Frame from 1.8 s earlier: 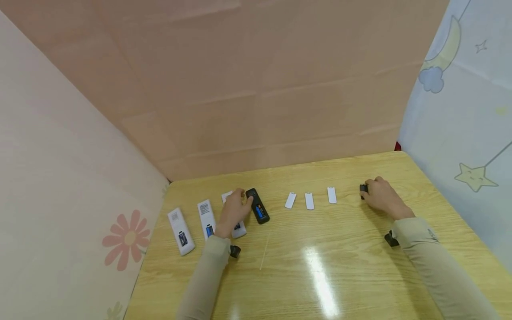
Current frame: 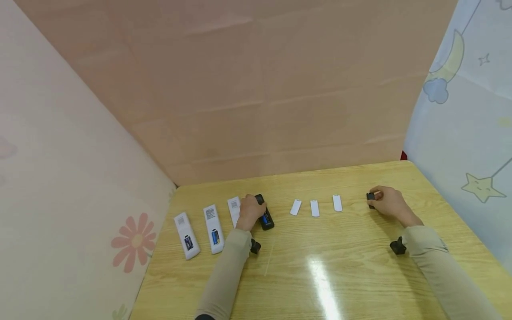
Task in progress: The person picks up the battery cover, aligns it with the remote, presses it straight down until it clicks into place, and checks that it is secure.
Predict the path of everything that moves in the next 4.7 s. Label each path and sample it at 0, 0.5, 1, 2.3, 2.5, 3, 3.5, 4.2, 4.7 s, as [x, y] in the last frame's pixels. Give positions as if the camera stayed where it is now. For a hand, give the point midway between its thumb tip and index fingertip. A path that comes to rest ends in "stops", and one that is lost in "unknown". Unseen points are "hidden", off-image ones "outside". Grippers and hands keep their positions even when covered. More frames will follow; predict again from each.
black remote control: [264, 212] [264, 212] [265, 211] [265, 205] [265, 203] [267, 203] [271, 202] [273, 201] [274, 200]
black battery cover: [371, 199] [372, 199] [373, 200] [362, 194] [358, 191] [349, 188] [342, 186] [333, 186] [327, 185]
left hand: [262, 203] [267, 207] [264, 203] [262, 197] [262, 195] [265, 195] [269, 194] [271, 192] [272, 191]
right hand: [377, 198] [377, 197] [378, 196] [370, 187] [367, 184] [357, 181] [349, 178] [341, 178] [334, 178]

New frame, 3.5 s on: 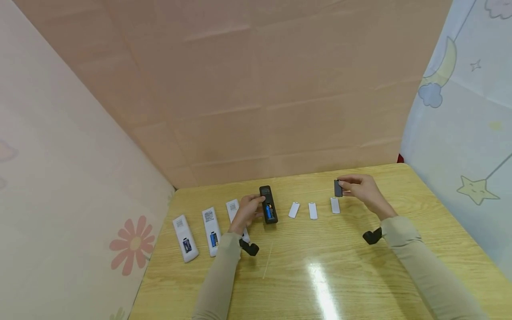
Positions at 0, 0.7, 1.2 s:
black battery cover: [338, 188] [330, 188] [324, 187]
right hand: [346, 181] [338, 180] [331, 180]

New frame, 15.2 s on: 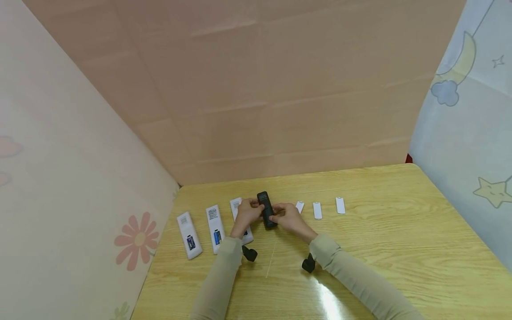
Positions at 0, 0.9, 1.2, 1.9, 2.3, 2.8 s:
left hand: [265, 205] [265, 208] [266, 209] [266, 209] [264, 206] [254, 200]

